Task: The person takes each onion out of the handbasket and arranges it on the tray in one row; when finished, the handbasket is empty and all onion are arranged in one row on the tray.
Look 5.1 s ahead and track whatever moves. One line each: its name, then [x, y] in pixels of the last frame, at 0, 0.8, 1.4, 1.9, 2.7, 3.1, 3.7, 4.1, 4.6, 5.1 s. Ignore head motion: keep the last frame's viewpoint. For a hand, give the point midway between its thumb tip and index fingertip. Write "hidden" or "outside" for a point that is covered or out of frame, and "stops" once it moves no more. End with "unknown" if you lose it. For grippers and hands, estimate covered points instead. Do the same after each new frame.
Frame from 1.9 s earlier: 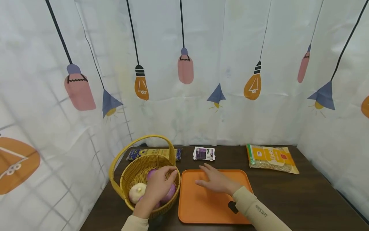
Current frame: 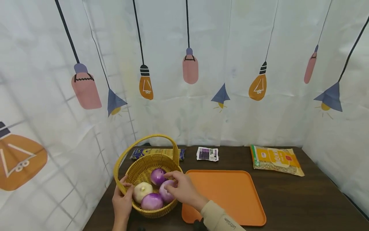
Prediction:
purple onion: [152, 202] [152, 202] [150, 202] [152, 201] [164, 188] [174, 179] [189, 174] [196, 175] [198, 180] [198, 182]
right hand: [158, 184] [143, 195] [141, 203] [142, 202] [154, 186] [166, 178] [182, 172] [190, 174] [192, 180] [192, 182]

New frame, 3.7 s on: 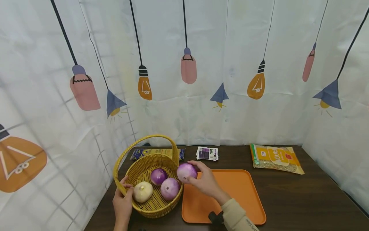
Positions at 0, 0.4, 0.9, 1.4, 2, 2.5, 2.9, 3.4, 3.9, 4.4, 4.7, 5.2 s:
purple onion: [186, 173] [194, 175] [196, 180] [196, 182] [196, 184] [195, 185] [193, 187] [193, 183] stops
right hand: [182, 171] [189, 174] [191, 179] [191, 181] [191, 180] [191, 184] [189, 189] [188, 186] [188, 186] [188, 186] [189, 186] [193, 184]

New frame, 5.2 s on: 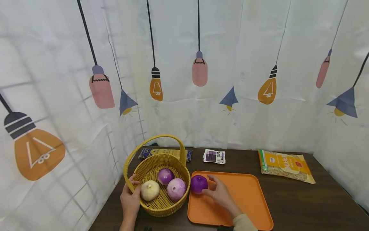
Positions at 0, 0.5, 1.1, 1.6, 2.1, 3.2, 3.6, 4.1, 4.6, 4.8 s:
purple onion: [176, 189] [176, 189] [176, 189] [172, 191] [166, 195] [162, 194] [167, 187] [180, 184] [190, 182] [195, 181]
right hand: [199, 185] [199, 178] [173, 183] [163, 188] [158, 194] [154, 196] [158, 188] [172, 184] [182, 181] [187, 178]

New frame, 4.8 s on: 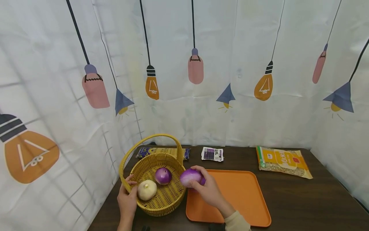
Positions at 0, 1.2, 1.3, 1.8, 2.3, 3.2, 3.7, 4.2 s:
purple onion: [192, 179] [219, 175] [219, 177] [222, 182] [223, 181] [220, 182] [218, 182] [216, 183]
right hand: [184, 176] [211, 175] [212, 177] [214, 182] [215, 182] [214, 183] [213, 184] [211, 184]

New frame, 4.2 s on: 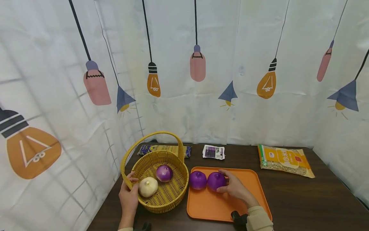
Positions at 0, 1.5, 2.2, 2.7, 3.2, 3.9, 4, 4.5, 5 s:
white onion: [148, 187] [148, 187] [148, 187] [148, 187] [148, 187] [148, 189] [148, 190] [149, 192] [151, 195]
right hand: [213, 182] [207, 169] [163, 183] [147, 186] [140, 188] [141, 191] [141, 192] [142, 194] [143, 198]

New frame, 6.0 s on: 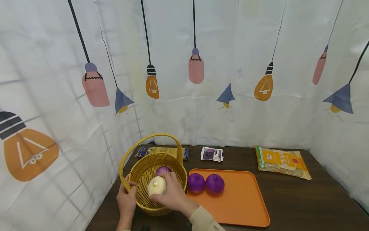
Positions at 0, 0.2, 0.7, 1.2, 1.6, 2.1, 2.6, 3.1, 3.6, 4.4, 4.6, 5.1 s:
white onion: [157, 187] [161, 186] [168, 188] [186, 186] [198, 188] [214, 187] [224, 185] [234, 182] [237, 184] [235, 186] stops
right hand: [147, 189] [151, 185] [159, 188] [177, 186] [190, 188] [208, 187] [219, 184] [230, 181] [233, 183] [231, 185] stops

